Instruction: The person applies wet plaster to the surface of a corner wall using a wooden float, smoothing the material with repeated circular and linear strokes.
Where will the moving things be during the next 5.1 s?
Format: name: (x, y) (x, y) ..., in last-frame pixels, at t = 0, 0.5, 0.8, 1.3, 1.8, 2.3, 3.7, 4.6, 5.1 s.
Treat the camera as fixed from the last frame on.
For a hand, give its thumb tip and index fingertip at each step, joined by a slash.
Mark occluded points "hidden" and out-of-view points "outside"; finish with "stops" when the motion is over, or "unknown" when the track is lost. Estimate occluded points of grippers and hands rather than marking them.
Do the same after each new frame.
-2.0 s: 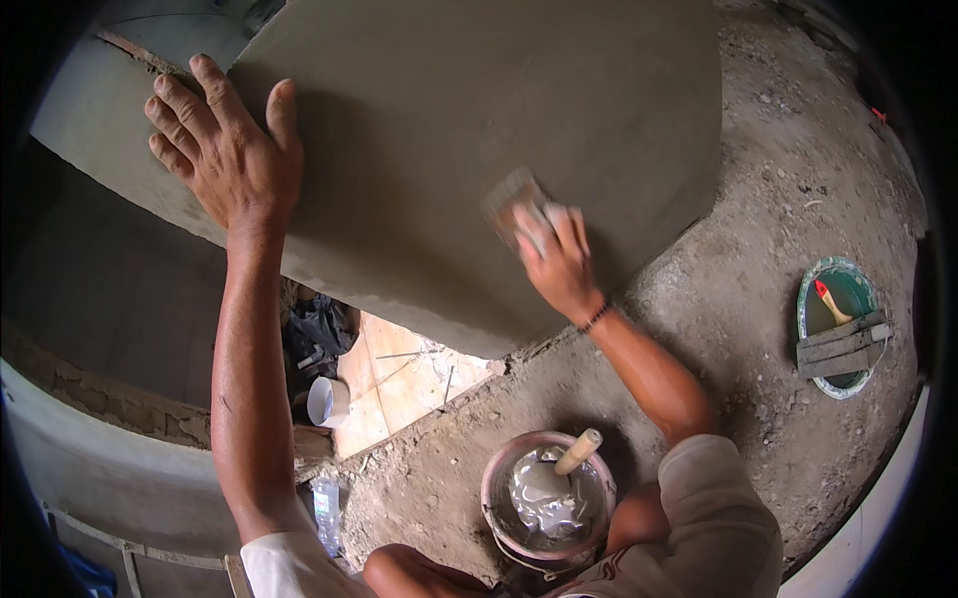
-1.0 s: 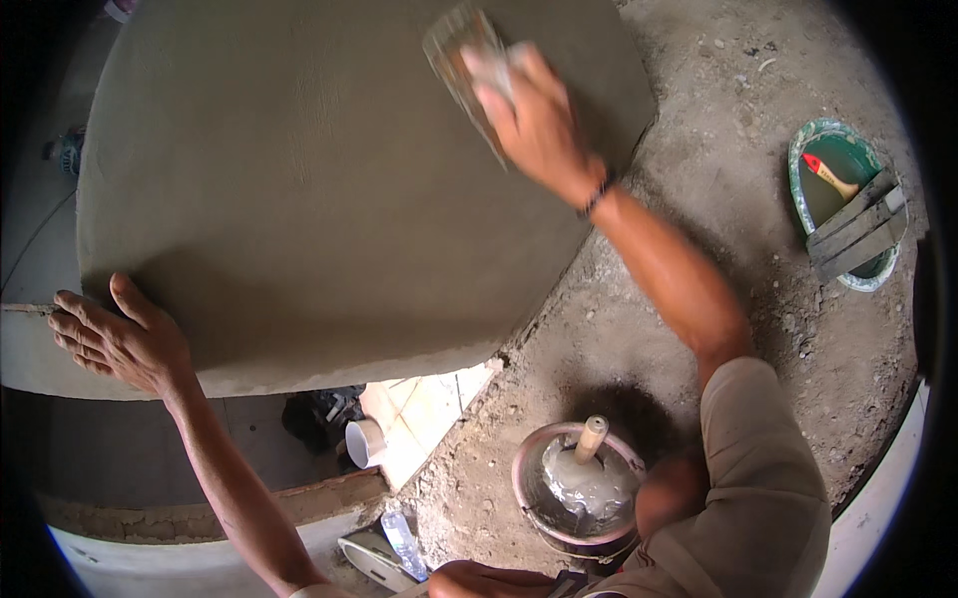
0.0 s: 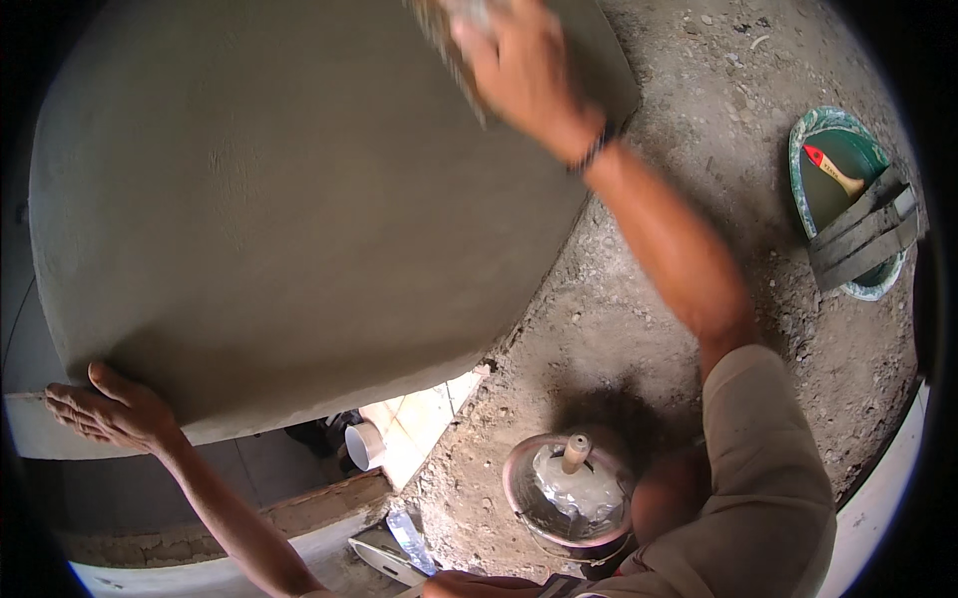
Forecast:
wooden plastering float: (457, 33) (499, 66) (536, 49) (501, 47) (491, 61) outside (539, 111) (558, 36) outside
right hand: (465, 35)/(445, 6) (505, 79)/(490, 45) (536, 54)/(530, 18) (507, 59)/(499, 23) (496, 69)/(485, 31) (478, 11)/outside (537, 120)/(525, 78) (551, 22)/outside outside

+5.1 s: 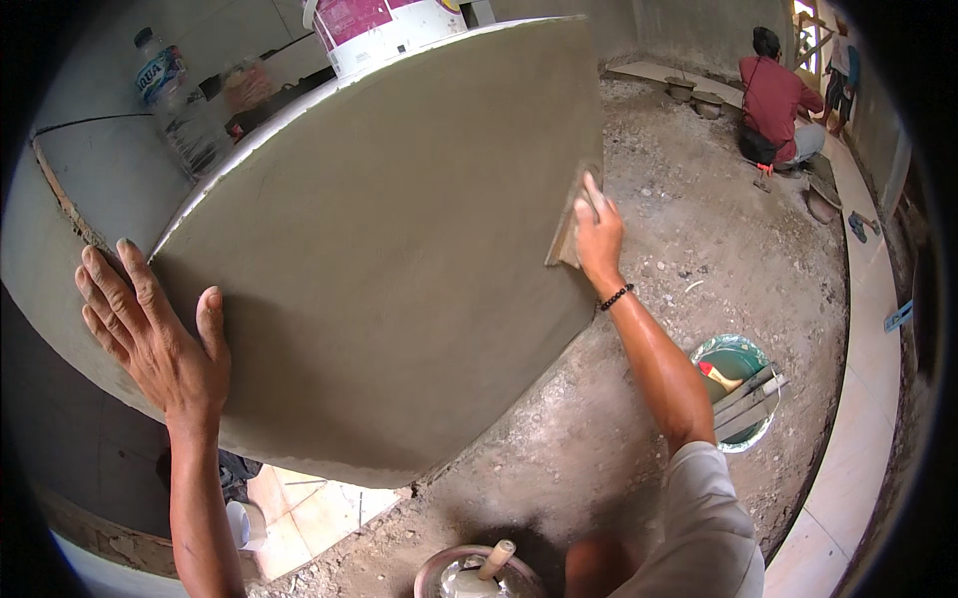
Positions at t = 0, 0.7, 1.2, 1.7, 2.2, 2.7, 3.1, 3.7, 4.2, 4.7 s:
wooden plastering float: (576, 218) (601, 89) (602, 69) (450, 277) (469, 161) (540, 293) (382, 305) (386, 292) (413, 306) (287, 295)
left hand: (212, 288)/(126, 232) (210, 284)/(117, 236) (218, 286)/(122, 233) (215, 275)/(133, 221) (219, 268)/(134, 217) (229, 259)/(140, 204) (206, 269)/(115, 224) (203, 270)/(112, 222) outside/(220, 582) outside/(276, 582)
right hand: (582, 200)/(586, 173) (602, 69)/(606, 47) (606, 45)/(606, 23) (450, 288)/(432, 251) (470, 141)/(472, 94) (545, 276)/(559, 251) (383, 322)/(366, 286) (383, 301)/(369, 259) (406, 311)/(417, 269) (285, 298)/(274, 238)

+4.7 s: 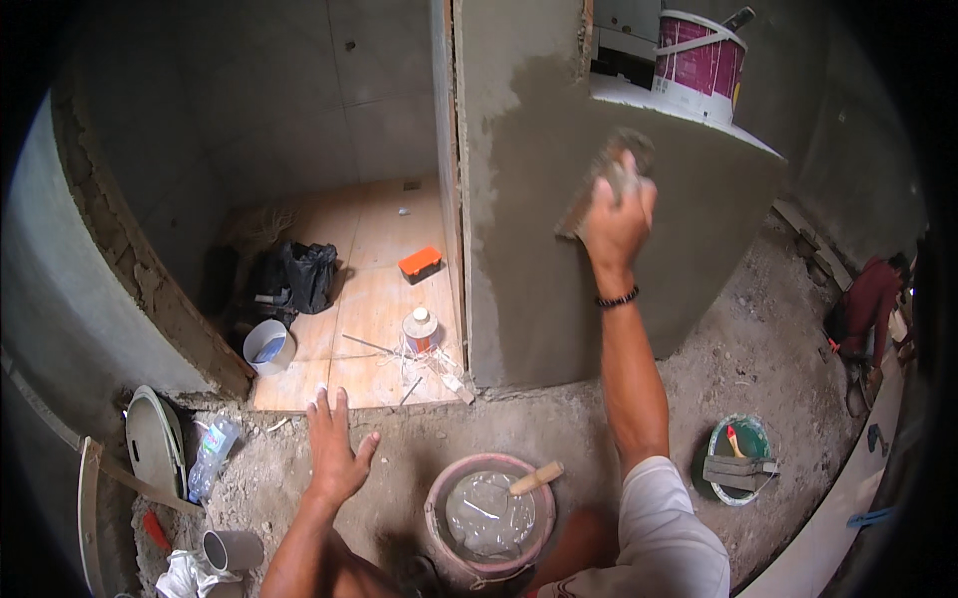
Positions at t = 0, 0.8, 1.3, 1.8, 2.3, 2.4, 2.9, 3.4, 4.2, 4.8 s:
wooden plastering float: (606, 184) (517, 248) (520, 261) (522, 131) (506, 340) (507, 339) (498, 354) (490, 366) (477, 368) (473, 350)
left hand: (373, 440)/(338, 391) (430, 446)/(401, 390) (428, 475)/(405, 411) (435, 470)/(420, 414) (425, 474)/(406, 420) (428, 469)/(407, 416) (417, 480)/(400, 420) (378, 487)/(363, 435) (396, 480)/(386, 431) (385, 477)/(370, 435)
right hand: (604, 184)/(626, 153) (519, 261)/(504, 228) (508, 263)/(509, 231) (533, 86)/(541, 56) (497, 347)/(506, 330) (499, 343)/(507, 326) (546, 101)/(566, 69) (493, 363)/(515, 361) (485, 364)/(501, 365) (481, 352)/(505, 354)

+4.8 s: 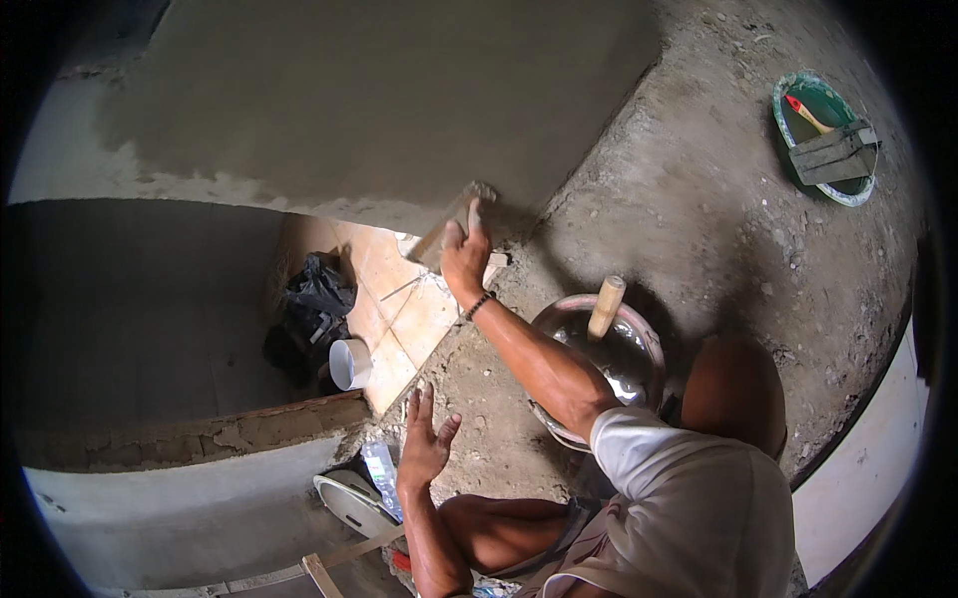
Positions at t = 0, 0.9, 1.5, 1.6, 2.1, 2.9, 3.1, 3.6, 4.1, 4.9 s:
wooden plastering float: (454, 224) (502, 228) (454, 218) (448, 203) (417, 190) (484, 193) (405, 151) (364, 126) (519, 195) (448, 175)
left hand: (461, 417)/(427, 386) (458, 408)/(419, 376) (461, 423)/(426, 389) (462, 428)/(426, 393) (464, 445)/(426, 406) (471, 451)/(434, 407) (475, 453)/(438, 410) (480, 440)/(446, 396) (469, 420)/(437, 381) (440, 332)/(388, 283)
right hand: (461, 220)/(487, 197) (506, 216)/(519, 208) (460, 214)/(485, 186) (450, 205)/(474, 168) (417, 200)/(431, 156) (469, 191)/(486, 153) (405, 171)/(399, 125) (368, 133)/(359, 82) (517, 178)/(538, 164) (441, 180)/(464, 139)

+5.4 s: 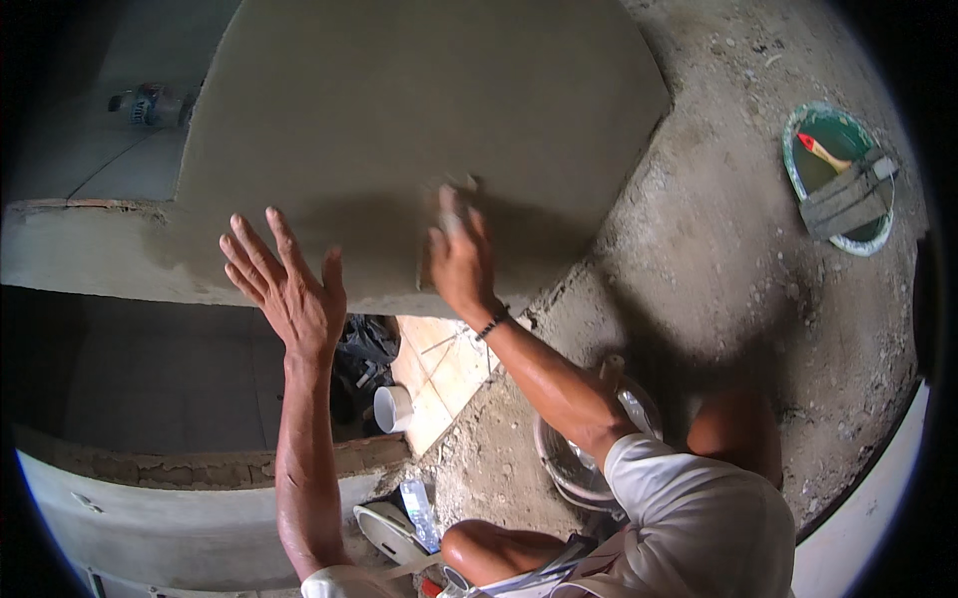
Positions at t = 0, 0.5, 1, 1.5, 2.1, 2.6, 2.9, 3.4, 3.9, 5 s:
wooden plastering float: (448, 229) (397, 196) (471, 182) (523, 47) (402, 231) (521, 110) (359, 10) (331, 32) (339, 13) outside
left hand: (331, 244)/(269, 207) (324, 187)/(263, 154) (296, 181)/(228, 164) (290, 188)/(223, 172) (251, 204)/(185, 200) (349, 103)/(289, 55) (344, 120)/(287, 70) (338, 120)/(280, 76) (341, 122)/(282, 76) (354, 120)/(285, 71)
right hand: (444, 228)/(458, 188) (406, 214)/(385, 180) (486, 197)/(451, 177) (509, 53)/(500, 19) (407, 230)/(373, 222) (511, 123)/(498, 83) (404, 31)/outside (386, 38)/(349, 12) (394, 15)/outside outside

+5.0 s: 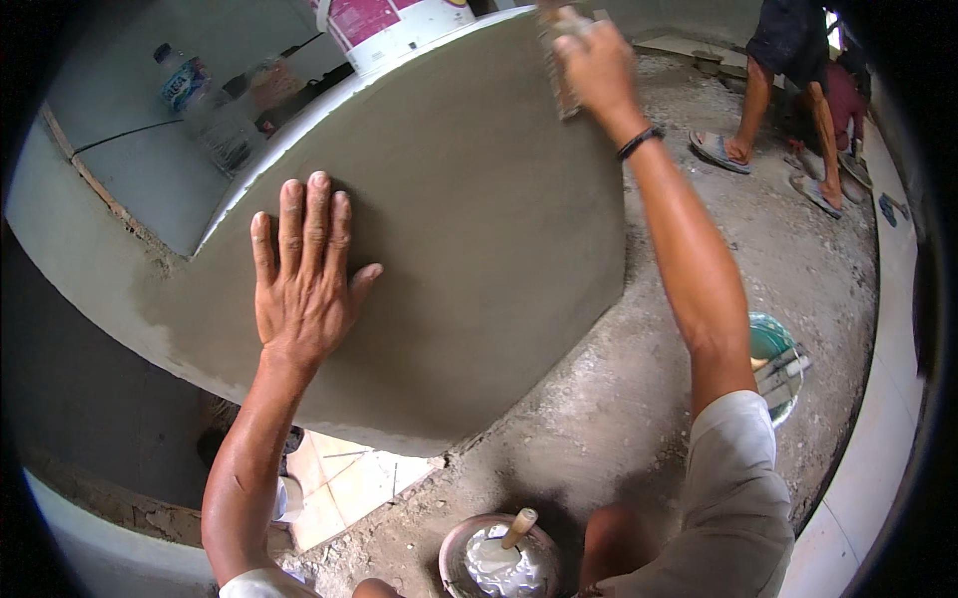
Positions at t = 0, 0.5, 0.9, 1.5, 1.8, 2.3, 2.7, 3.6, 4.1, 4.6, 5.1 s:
wooden plastering float: (564, 57) (556, 175) (531, 306) (521, 350) (466, 282) (411, 330) (572, 326) (592, 309) (605, 300) (601, 277) (576, 264)
left hand: (375, 272)/(339, 194) (382, 272)/(357, 194) (345, 327)/(308, 263) (327, 325)/(291, 267) (316, 324)/(277, 271) (316, 328)/(272, 270) unknown
right hand: (560, 54)/(565, 29) (559, 165)/(573, 141) (530, 292)/(538, 264) (521, 346)/(528, 324) (471, 315)/(472, 285) (429, 354)/(416, 331) (567, 322)/(579, 306) (590, 301)/(598, 293) (606, 288)/(614, 282) (600, 275)/(610, 263) (582, 267)/(593, 250)

